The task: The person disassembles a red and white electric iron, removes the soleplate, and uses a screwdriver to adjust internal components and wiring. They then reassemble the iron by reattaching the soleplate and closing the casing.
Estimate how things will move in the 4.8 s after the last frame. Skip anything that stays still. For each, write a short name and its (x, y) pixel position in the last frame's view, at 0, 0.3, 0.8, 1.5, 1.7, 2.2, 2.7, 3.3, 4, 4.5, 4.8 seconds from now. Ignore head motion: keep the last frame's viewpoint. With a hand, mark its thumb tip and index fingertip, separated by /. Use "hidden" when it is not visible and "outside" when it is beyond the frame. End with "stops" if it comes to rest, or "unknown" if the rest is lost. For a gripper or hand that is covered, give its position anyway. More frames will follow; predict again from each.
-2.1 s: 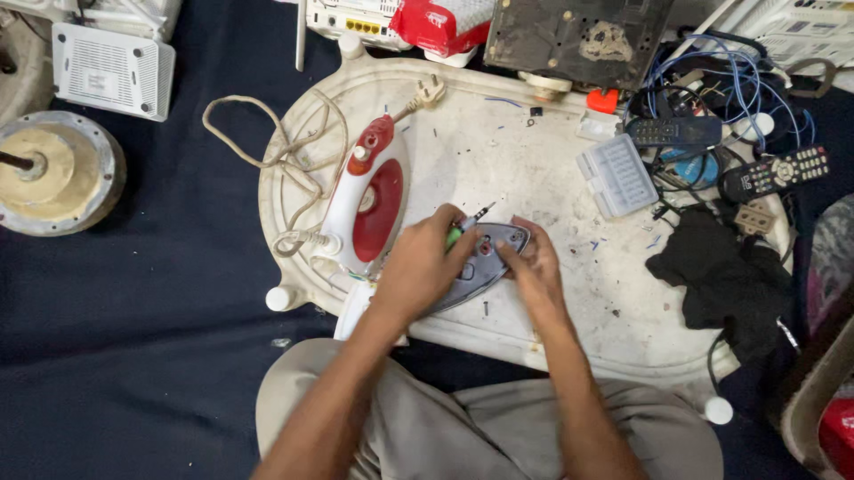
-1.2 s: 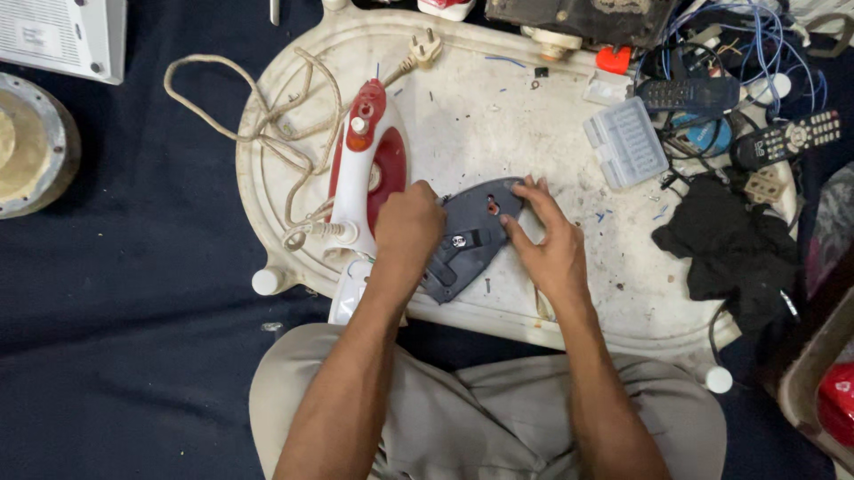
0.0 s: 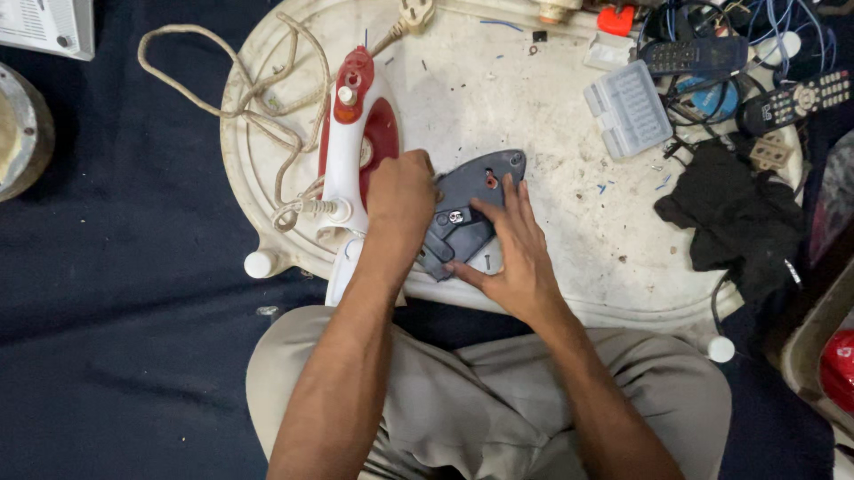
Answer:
dark grey iron soleplate assembly: (466, 213) (465, 214) (465, 214) (469, 213) (471, 206) (491, 193) (501, 182) (508, 180) (500, 182) (498, 183) (508, 187)
green-handled screwdriver: hidden hidden hidden hidden hidden (443, 169) (442, 163) (440, 166) (441, 162) (440, 145) (462, 168)
left hand: (437, 193)/(425, 176) (408, 181)/(410, 176) (412, 189)/(410, 182) (424, 205)/(410, 181) (429, 205)/(414, 191) (451, 193)/(438, 168) (455, 179)/(437, 160) (452, 184)/(437, 161) (458, 177)/(441, 154) (454, 145)/(441, 132) (477, 177)/(467, 160)
right hand: (451, 270)/(477, 202) (449, 273)/(478, 204) (450, 273)/(478, 203) (458, 268)/(495, 238) (463, 261)/(481, 231) (482, 223)/(486, 196) (486, 222)/(496, 187) (478, 229)/(477, 199) (489, 221)/(475, 206) (495, 211)/(481, 200) (505, 212)/(493, 201)

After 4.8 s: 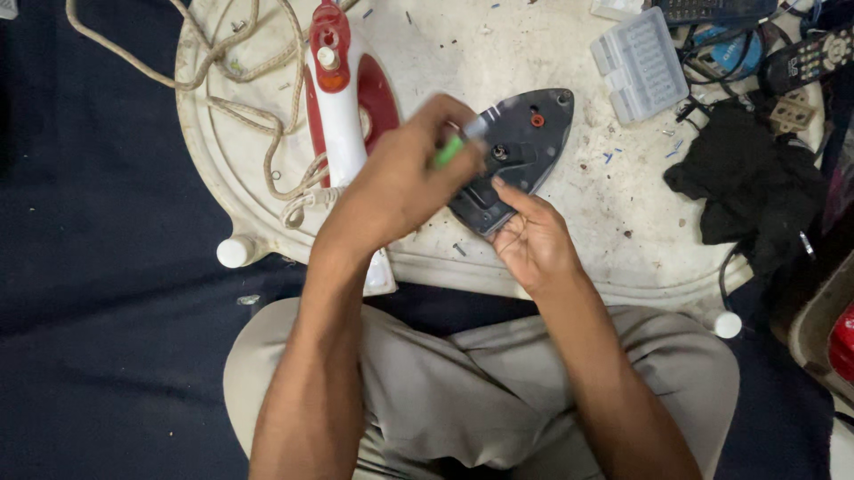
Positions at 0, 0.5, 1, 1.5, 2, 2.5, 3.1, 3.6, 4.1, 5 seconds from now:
dark grey iron soleplate assembly: (507, 159) (511, 144) (521, 130) (521, 132) (520, 132) (521, 133) (521, 132) (522, 130) (521, 136) (525, 137)
green-handled screwdriver: (459, 141) hidden hidden hidden (491, 188) (508, 188) (514, 188) (520, 182) (512, 185) (508, 164)
left hand: (477, 152)/(464, 131) (478, 241)/(477, 247) (466, 251)/(466, 252) (474, 255)/(477, 251) (507, 198)/(491, 182) (504, 203)/(489, 190) (486, 206)/(489, 193) (512, 197)/(504, 175) (519, 200)/(519, 167) (517, 184)/(535, 151)
right hand: (504, 187)/(490, 174) (508, 174)/(496, 165) (510, 173)/(497, 158) (509, 174)/(498, 157) (514, 174)/(505, 161) (516, 168)/(508, 161) (522, 163)/(509, 166) (536, 161)/(527, 157) (540, 164)/(526, 162) (576, 150)/(545, 147)

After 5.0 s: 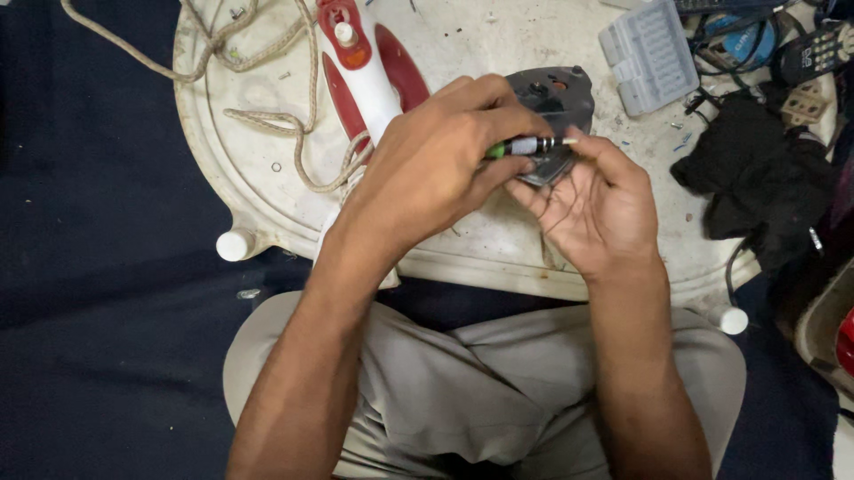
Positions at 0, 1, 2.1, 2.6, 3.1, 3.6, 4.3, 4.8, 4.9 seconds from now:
dark grey iron soleplate assembly: (531, 120) (542, 111) (534, 101) (534, 101) (518, 93) (517, 97) (521, 105) stops
green-handled screwdriver: (516, 147) (514, 115) (511, 124) (509, 129) (514, 156) (519, 179) (519, 162) (513, 152) (508, 147)
left hand: (525, 167)/(544, 132) (528, 134)/(536, 101) (514, 136)/(526, 108) (513, 142)/(525, 114) (505, 163)/(526, 136) (506, 189)/(523, 167) (513, 176)/(521, 150) (503, 166)/(516, 133) (511, 155)/(523, 124)
right hand: (581, 134)/(550, 131) (592, 118)/(546, 108) (561, 146)/(522, 140) (557, 147)/(521, 141) (552, 132)/(515, 120) (537, 146)/(515, 142) (535, 145)/(515, 146) (529, 150)/(511, 144) (527, 156)/(509, 144)

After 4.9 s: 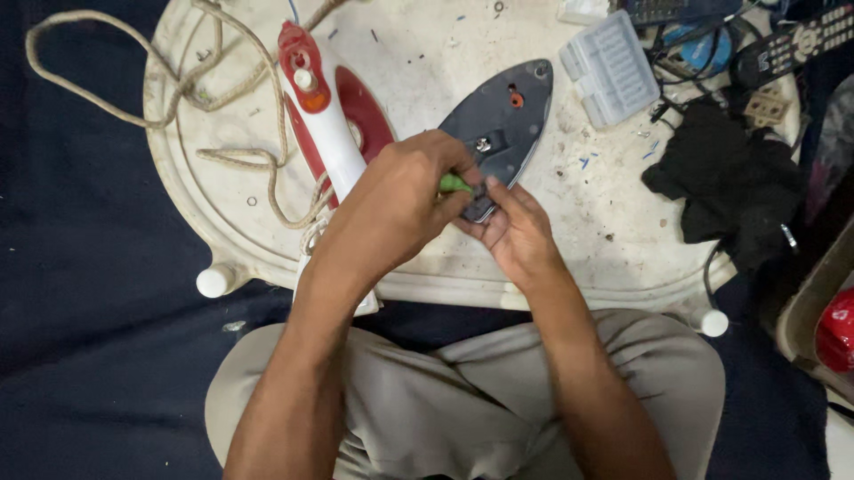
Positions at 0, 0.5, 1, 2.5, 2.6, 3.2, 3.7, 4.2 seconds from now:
green-handled screwdriver: (460, 185) (475, 145) (477, 149) (487, 176) (487, 179) (492, 189) (501, 191) hidden
left hand: (465, 192)/(473, 163) (488, 167)/(466, 127) (485, 173)/(470, 130) (496, 193)/(511, 149) (515, 193)/(511, 148) (509, 191)/(521, 154) (518, 200)/(525, 167) (516, 194)/(529, 158)

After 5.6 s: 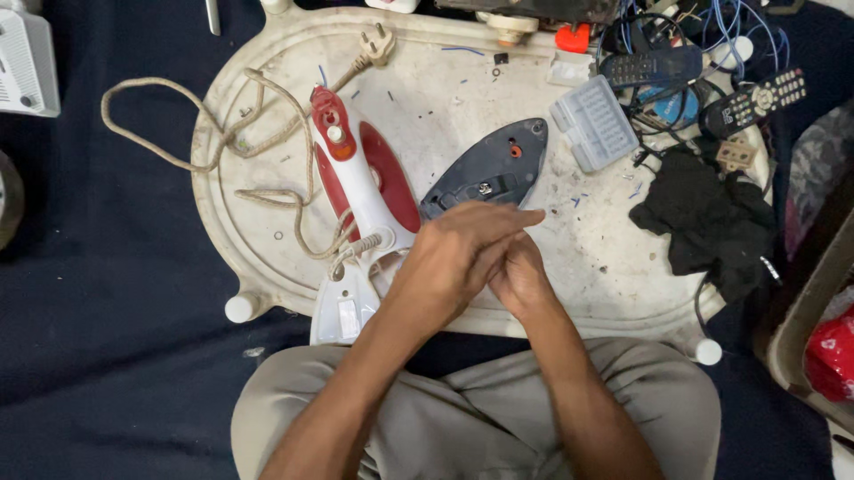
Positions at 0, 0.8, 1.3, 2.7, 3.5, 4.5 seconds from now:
left hand: (511, 244)/(532, 214) (491, 212)/(488, 206) (504, 229)/(499, 225) (497, 237)/(494, 234) (488, 252)/(495, 241) (479, 243)/(471, 236)
right hand: (502, 221)/(482, 210) (491, 226)/(478, 205) stops

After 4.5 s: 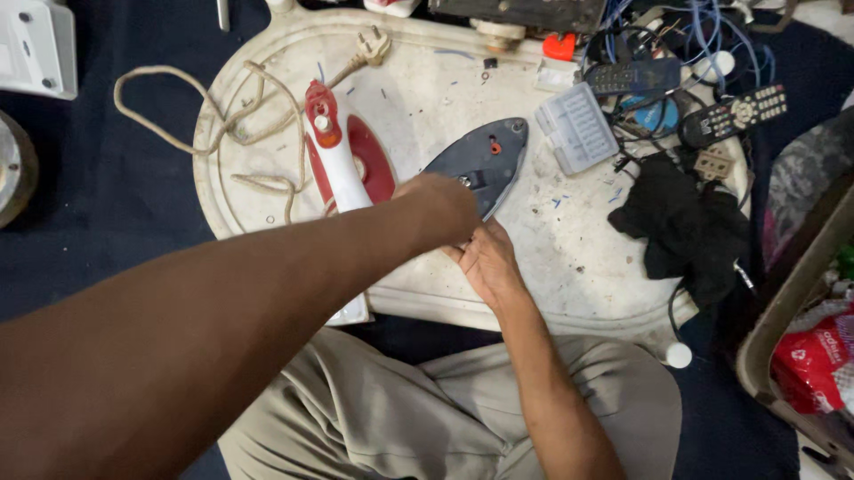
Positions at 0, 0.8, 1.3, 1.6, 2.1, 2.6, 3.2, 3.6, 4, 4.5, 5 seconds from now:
left hand: (459, 234)/(453, 227) (474, 246)/(470, 237) (464, 237)/(463, 228) (454, 233)/(459, 220) (456, 240)/(455, 234) (444, 233)/(450, 225) (439, 224)/(436, 221) (458, 224)/(449, 219) (450, 242)/(445, 238) (446, 219)/(445, 213) (445, 234)/(444, 228)

